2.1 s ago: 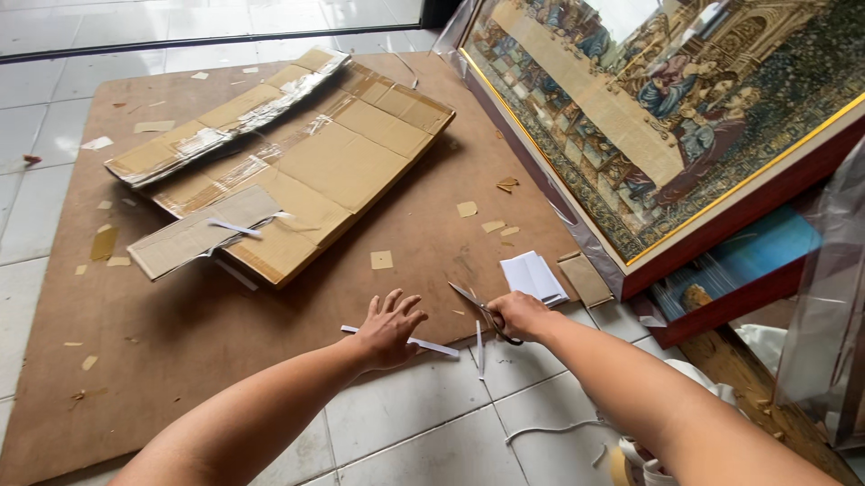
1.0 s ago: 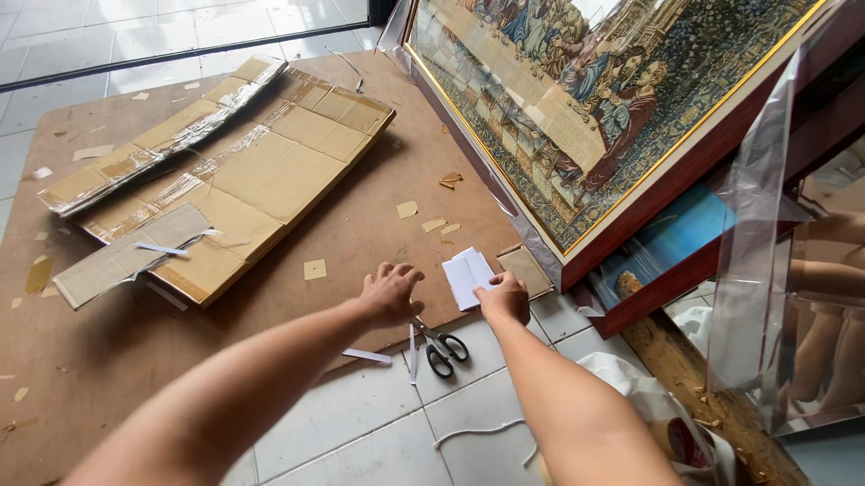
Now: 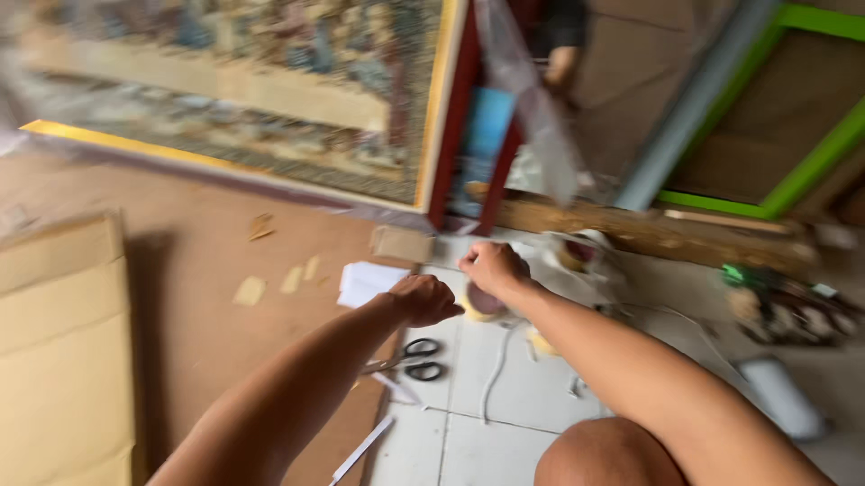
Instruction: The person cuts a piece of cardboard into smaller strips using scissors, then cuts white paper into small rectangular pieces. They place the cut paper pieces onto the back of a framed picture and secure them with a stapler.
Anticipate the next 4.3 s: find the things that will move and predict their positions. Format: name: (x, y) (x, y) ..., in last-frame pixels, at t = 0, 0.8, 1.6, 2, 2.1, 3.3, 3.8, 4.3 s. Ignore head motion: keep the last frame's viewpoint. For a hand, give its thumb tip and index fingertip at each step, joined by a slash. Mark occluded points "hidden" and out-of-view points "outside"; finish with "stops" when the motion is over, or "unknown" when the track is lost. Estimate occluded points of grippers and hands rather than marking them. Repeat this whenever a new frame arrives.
white plastic bag of supplies: (570, 270) (577, 303) (555, 309) (545, 297) (546, 296) (558, 295) stops
blue and metal stapler: hidden hidden hidden hidden hidden (425, 274) (424, 292) (434, 294)
left hand: (461, 307)/(442, 314) (503, 350)/(519, 320) (507, 333)/(531, 302) (465, 316)/(485, 289) (466, 315)/(485, 288) (438, 267)/(426, 274) (434, 291)/(424, 286) (449, 287)/(435, 282)
right hand: (462, 263)/(467, 269) (564, 346)/(550, 342) (586, 297)/(582, 303) (581, 300)/(584, 293) (578, 298)/(584, 291) (435, 265)/(428, 251) (429, 280)/(421, 261) (443, 274)/(430, 264)

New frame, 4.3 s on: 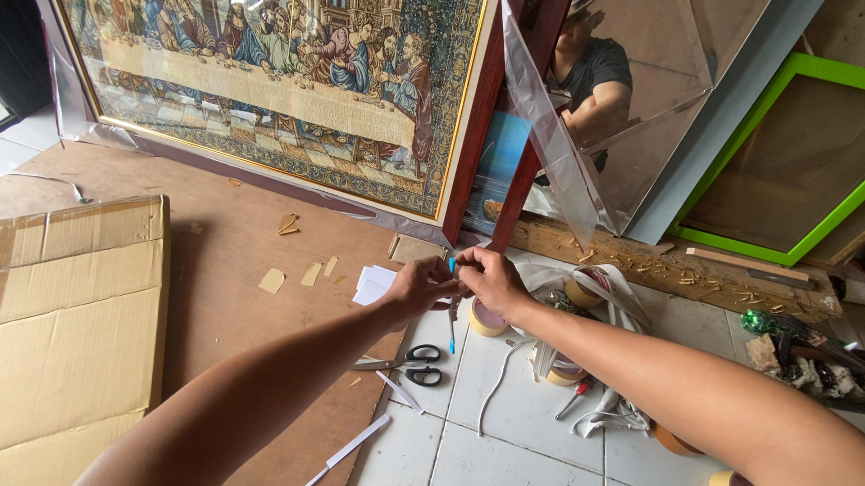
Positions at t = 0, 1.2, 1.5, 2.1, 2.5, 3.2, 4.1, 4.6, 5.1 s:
blue and metal stapler: (453, 290) (430, 276) (408, 294) (409, 292) (441, 242) (505, 183) (623, 202) (683, 227) (755, 233)
small white paper piece: hidden (393, 297) (385, 294) (386, 297) (394, 247) (446, 180) (475, 211) (567, 181) (611, 194)
small framed seascape painting: (501, 173) (501, 173) (501, 173) (501, 173) (501, 173) (512, 152) (527, 199) (564, 204) (596, 212)
long clear plastic strip: (546, 135) (546, 135) (546, 135) (546, 135) (546, 135) (546, 135) (582, 59) (614, 92) (617, 105)
left hand: (467, 284)/(455, 279) (386, 285)/(377, 273) (365, 317)/(380, 283) (375, 306)/(373, 289) (384, 239)/(360, 235) (434, 164)/(431, 157) (462, 200)/(458, 194) (585, 133)/(581, 95) (649, 140)/(638, 142)
right hand: (463, 272)/(452, 262) (424, 292)/(430, 290) (401, 318)/(406, 290) (399, 304)/(413, 305) (423, 245)/(443, 261) (492, 172)/(477, 188) (609, 182)/(611, 194) (666, 204)/(670, 217) (739, 209)/(748, 224)

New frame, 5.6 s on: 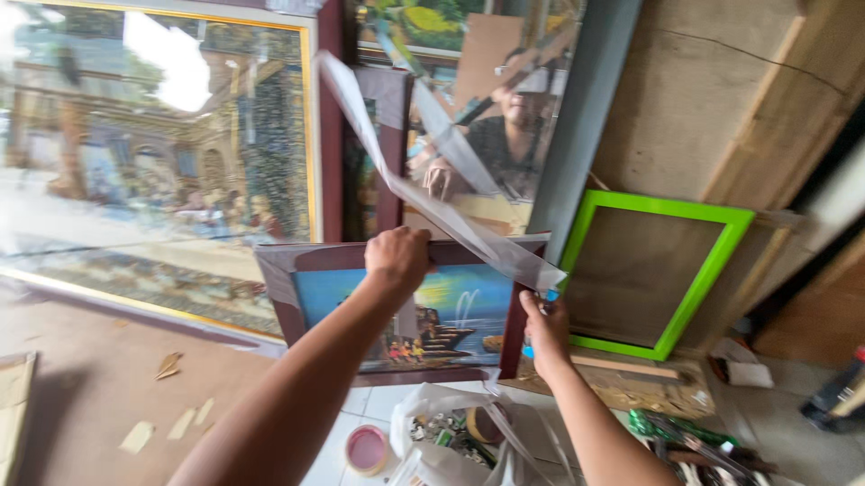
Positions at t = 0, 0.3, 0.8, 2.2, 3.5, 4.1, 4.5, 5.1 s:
blue and metal stapler: (546, 308) (441, 304) (350, 343) (318, 339) (322, 359) (283, 393) (288, 386) (294, 470)
small white paper piece: (406, 317) (244, 353) (114, 419) (250, 359) (261, 345) (248, 353) (231, 383) outside
small framed seascape painting: (406, 313) (257, 344) (127, 409) (98, 431) (77, 451) (76, 452) outside outside
long clear plastic strip: (432, 209) (374, 170) (424, 411) stops
left hand: (431, 265)/(426, 250) (266, 301)/(265, 286) (152, 359)/(145, 340) (215, 286)/(224, 312) (248, 364)/(223, 353) (252, 363)/(223, 354) (230, 413)/(206, 391) outside
right hand: (524, 291)/(535, 298) (421, 284)/(430, 304) (326, 344)/(336, 336) (288, 332)/(290, 335) (290, 357)/(306, 356) (263, 385)/(276, 349) (250, 395)/(251, 369) (259, 481)/(283, 442)

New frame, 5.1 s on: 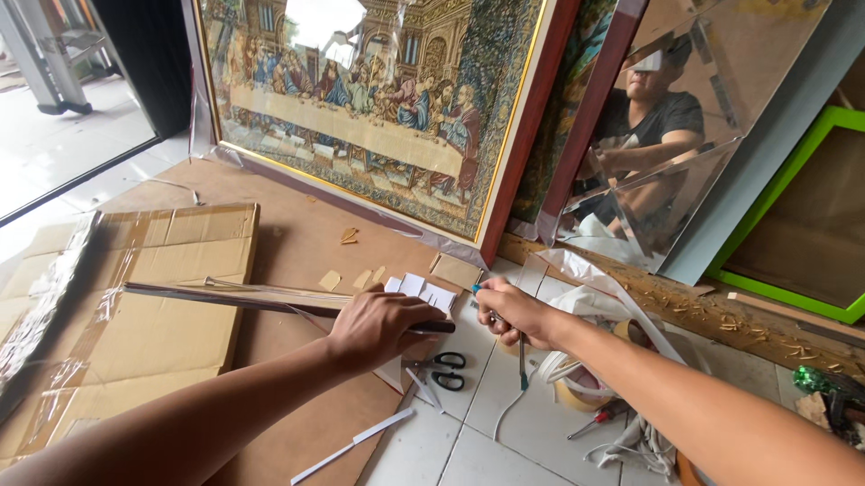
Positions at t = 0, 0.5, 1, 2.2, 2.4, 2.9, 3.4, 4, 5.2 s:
blue and metal stapler: (495, 308) (447, 349) (436, 355) (432, 341) (436, 311) (477, 248) (481, 224) (477, 215) (453, 267)
small white paper piece: (430, 328) (415, 367) (410, 370) (414, 349) (414, 330) (437, 253) (445, 239) (446, 228) (424, 284)
small framed seascape painting: (286, 305) (274, 318) (272, 321) (271, 313) (279, 300) (307, 259) (324, 249) (326, 248) (291, 261)
left hand: (436, 333)/(443, 321) (409, 371)/(421, 352) (409, 374)/(418, 357) (416, 359)/(416, 341) (415, 341)/(416, 321) (437, 254)/(422, 246) (443, 237)/(432, 229) (444, 216)/(434, 212) (404, 286)/(411, 273)
right hand: (473, 303)/(480, 288) (448, 363)/(432, 326) (422, 365)/(428, 341) (422, 355)/(422, 332) (418, 349)/(421, 307) (461, 258)/(451, 246) (457, 234)/(457, 231) (458, 219)/(458, 220) (449, 304)/(447, 253)

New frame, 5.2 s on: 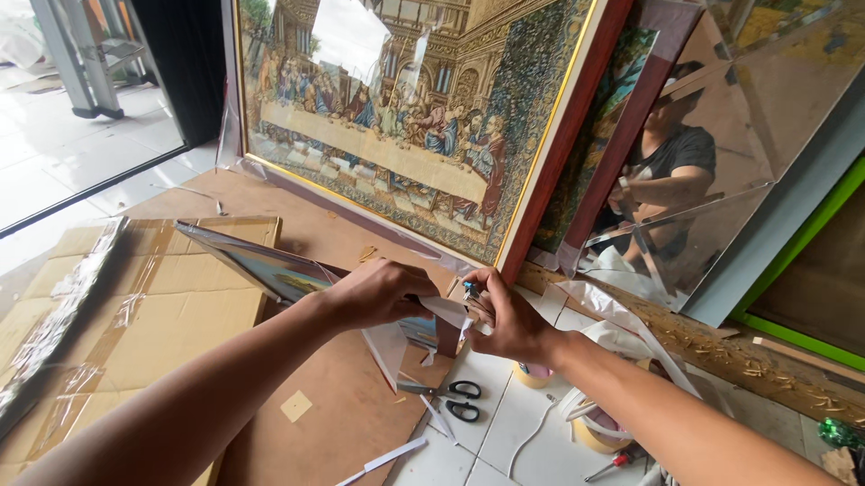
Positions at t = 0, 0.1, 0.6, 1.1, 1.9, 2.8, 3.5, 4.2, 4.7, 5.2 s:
blue and metal stapler: (476, 297) (465, 307) (417, 358) (410, 372) (407, 366) (403, 362) (388, 366) (387, 367) (376, 373) (432, 350)
small white paper piece: (447, 313) (441, 323) (410, 376) (400, 387) (398, 383) (397, 380) (389, 384) (391, 385) (389, 390) (408, 363)
small framed seascape painting: (318, 283) (307, 289) (282, 321) (274, 330) (272, 328) (274, 327) (271, 328) (269, 328) (270, 331) (283, 321)
left hand: (428, 315)/(436, 303) (423, 331)/(428, 317) (395, 377)/(391, 371) (393, 389)/(386, 382) (386, 382)/(383, 378) (387, 389)/(389, 356) (389, 392)/(390, 360) (381, 389)/(386, 352) (380, 395)/(382, 362) (390, 373)/(400, 350)
right hand: (470, 335)/(470, 283) (453, 346)/(452, 291) (402, 389)/(401, 346) (399, 394)/(403, 364) (388, 391)/(400, 359) (390, 399)/(393, 353) (382, 391)/(371, 357) (387, 390)/(358, 342) (382, 396)/(352, 349) (400, 374)/(417, 350)

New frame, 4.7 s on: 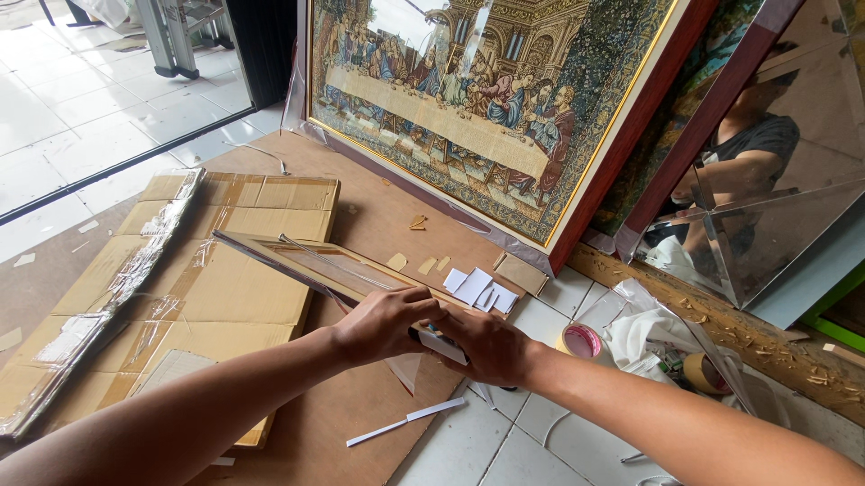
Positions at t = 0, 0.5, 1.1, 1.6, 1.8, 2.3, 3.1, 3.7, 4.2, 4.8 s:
blue and metal stapler: (432, 329) (486, 316) (590, 223) (535, 267) (510, 275) (485, 295) (525, 210) (520, 179) (501, 202) (513, 184)
small white paper piece: (443, 347) (461, 325) (561, 205) hidden hidden hidden hidden hidden hidden hidden
small white paper piece: hidden hidden hidden hidden hidden (475, 294) (532, 172) (514, 161) (489, 186) (518, 155)
small framed seascape painting: (338, 279) (349, 273) (424, 239) (381, 151) (381, 190) (381, 189) (397, 202) (384, 211) (385, 207) (380, 216)
left hand: (433, 352)/(438, 320) (444, 332)/(455, 312) (323, 165)/(323, 188) (481, 39)/(410, 21) (462, 123)/(423, 90) (462, 145)/(426, 113) (461, 138)/(457, 140) (432, 189)/(434, 189) (437, 187)/(436, 180) (484, 181)/(469, 163)
right hand: (437, 351)/(413, 304) (453, 335)/(470, 314) (557, 207)/(571, 213) (515, 264)/(515, 264) (499, 282)/(511, 284) (471, 312)/(487, 302) (513, 187)/(515, 189) (503, 180)/(519, 165) (478, 213)/(494, 206) (489, 182)/(499, 174)

